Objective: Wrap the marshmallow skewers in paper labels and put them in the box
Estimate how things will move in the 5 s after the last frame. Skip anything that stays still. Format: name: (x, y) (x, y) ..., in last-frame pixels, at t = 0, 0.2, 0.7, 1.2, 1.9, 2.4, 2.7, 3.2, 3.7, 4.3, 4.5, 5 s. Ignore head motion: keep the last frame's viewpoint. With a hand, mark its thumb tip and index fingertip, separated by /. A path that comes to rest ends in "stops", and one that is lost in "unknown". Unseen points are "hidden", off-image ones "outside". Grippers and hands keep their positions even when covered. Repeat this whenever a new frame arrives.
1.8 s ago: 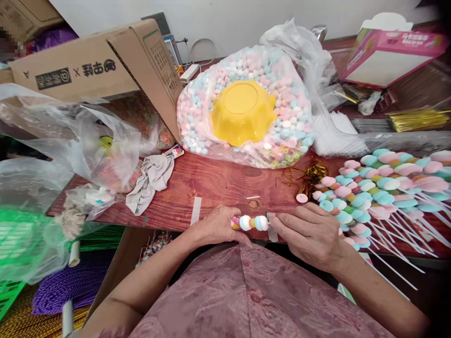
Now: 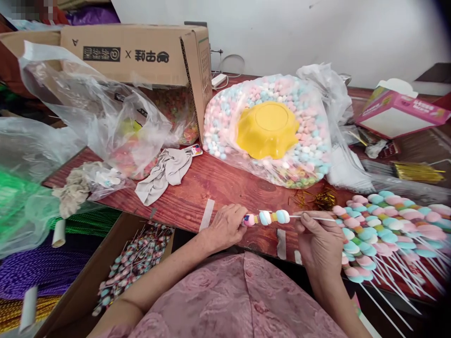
marshmallow skewer: (275, 217) (276, 222) (270, 221) (266, 230) (266, 226) (266, 226) (259, 227) (260, 241) (267, 215) (247, 234) (243, 233) (260, 249)
printed label wrapper: (247, 221) (252, 223) (249, 224) (254, 233) (255, 226) (253, 225) (255, 228) (256, 244) (267, 218) (245, 237) (240, 236) (258, 249)
left hand: (243, 224)/(244, 222) (244, 228)/(246, 224) (257, 232)/(249, 227) (266, 250)/(256, 241) (265, 240)/(255, 236) (260, 227)/(248, 228) (265, 236)/(259, 232) (272, 226)/(269, 231) (266, 215)/(272, 221) (256, 209)/(257, 222) (260, 215)/(255, 226) (266, 256)/(253, 260)
right hand: (303, 216)/(307, 217) (302, 221)/(308, 222) (290, 216)/(294, 221) (280, 223)/(284, 226) (292, 225)/(287, 231) (291, 228)/(292, 233) (266, 223)/(263, 231) (272, 217)/(270, 222) (265, 219)/(267, 214) (252, 209)/(251, 208) (268, 210)/(269, 214) (268, 245)/(269, 255)

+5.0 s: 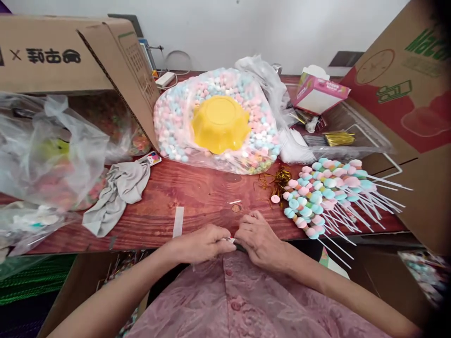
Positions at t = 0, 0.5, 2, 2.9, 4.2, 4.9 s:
marshmallow skewer: (230, 241) (210, 256) (227, 235) (224, 232) (211, 266) (241, 210)
printed label wrapper: (228, 242) (206, 258) (224, 239) (222, 236) (204, 264) (238, 213)
left hand: (235, 247)/(226, 255) (233, 239)/(224, 251) (239, 222)/(238, 227) (232, 218)/(230, 225) (224, 285)/(227, 271) (235, 213)/(239, 211)
right hand: (237, 235)/(240, 244) (240, 240)/(227, 239) (242, 229)/(242, 231) (234, 220)/(226, 206) (238, 262)/(231, 267) (229, 218)/(235, 226)

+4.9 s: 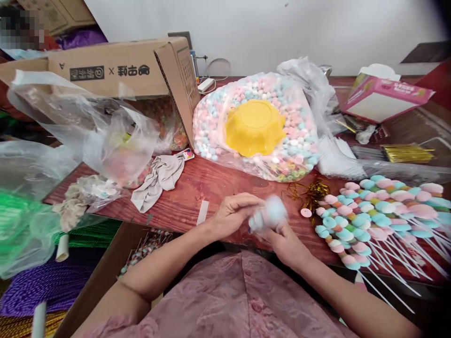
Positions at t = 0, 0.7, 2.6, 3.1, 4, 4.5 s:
marshmallow skewer: (268, 216) (243, 227) hidden hidden hidden hidden
printed label wrapper: (265, 218) (238, 226) hidden hidden hidden hidden
stack of printed labels: (185, 155) (185, 155) (200, 168) (187, 174) (222, 195) (234, 213)
grey cloth: (158, 181) (158, 181) (170, 180) (143, 183) (143, 183) (153, 183)
left hand: (261, 217)/(266, 217) (223, 229)/(233, 228) (189, 169)/(196, 165) (182, 174)/(186, 170) (176, 177)/(181, 163) (221, 209)/(229, 194)
right hand: (255, 221)/(260, 231) (229, 231)/(233, 232) (249, 233)/(244, 242) (212, 192)/(205, 180) (235, 199)/(222, 191) (243, 212)/(233, 209)

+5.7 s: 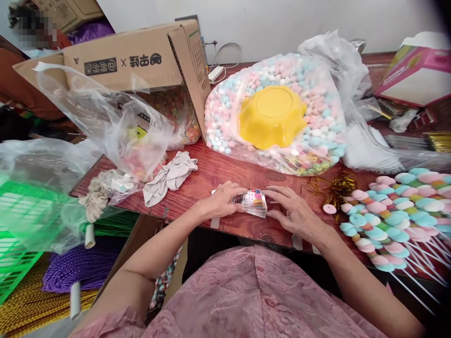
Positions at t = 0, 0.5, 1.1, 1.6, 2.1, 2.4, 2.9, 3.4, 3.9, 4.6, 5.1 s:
stack of printed labels: (250, 202) (246, 202) (240, 201) (246, 208) (246, 196) (212, 156) (200, 153) stops
thin stack of printed labels: hidden hidden hidden hidden hidden (275, 185) (267, 188) (265, 183) (270, 190) (271, 189) (273, 187)
marshmallow skewer: hidden hidden hidden hidden hidden hidden hidden hidden hidden (325, 184) (316, 193)
left hand: (246, 210)/(249, 195) (242, 205)/(247, 187) (242, 208)/(245, 183) (243, 214)/(250, 198) (232, 198)/(241, 195) (204, 160)/(206, 163) (249, 189)/(251, 186) (262, 191)/(261, 194) (266, 191)/(263, 197) (263, 192)/(259, 195) (268, 192)/(263, 195)
right hand: (269, 208)/(260, 193) (260, 200)/(247, 193) (245, 200)/(248, 205) unknown

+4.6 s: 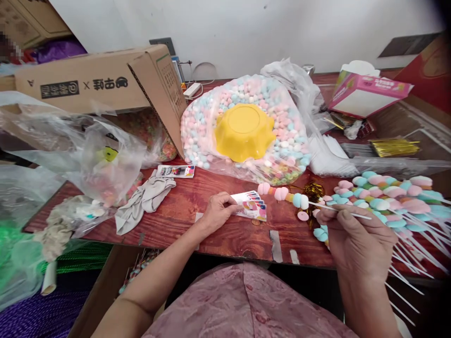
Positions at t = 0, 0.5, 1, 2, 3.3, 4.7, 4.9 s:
marshmallow skewer: (290, 197) (285, 206) (309, 211) (292, 218) (285, 210) (260, 215) (255, 214)
left hand: (240, 207)/(237, 210) (245, 206)/(241, 209) (247, 207)/(246, 210) (244, 209)/(242, 211) (244, 209)/(247, 213) (264, 227)/(251, 217) (261, 225)/(255, 217)
right hand: (336, 212)/(339, 208) (329, 212)/(333, 207) (353, 244)/(347, 241) (344, 240)/(344, 239) (322, 207)/(322, 207) (273, 202)/(276, 213) (253, 208)/(256, 220)

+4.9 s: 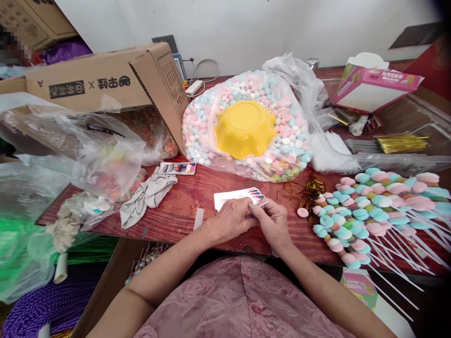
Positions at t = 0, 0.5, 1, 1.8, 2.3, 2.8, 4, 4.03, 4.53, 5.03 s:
marshmallow skewer: (254, 209) (244, 223) (246, 217) (230, 253) (253, 231) (243, 222) (235, 223) (235, 223) (248, 226) (247, 244)
printed label wrapper: (252, 212) (242, 226) (244, 221) (227, 255) (252, 232) (240, 226) (233, 227) (233, 227) (245, 231) (245, 246)
gold twist tie: hidden hidden hidden hidden hidden hidden (283, 194) (282, 199) (281, 200) (256, 222)
left hand: (260, 220)/(254, 213) (254, 208)/(250, 216) unknown
right hand: (251, 204)/(255, 215) (251, 201)/(254, 210) (253, 210)/(251, 212) (259, 238)/(244, 235) (257, 227)/(260, 241) (286, 194)/(286, 196) (293, 192)/(290, 193) (294, 192)/(290, 193) (292, 195)/(291, 196) (265, 222)/(256, 226)

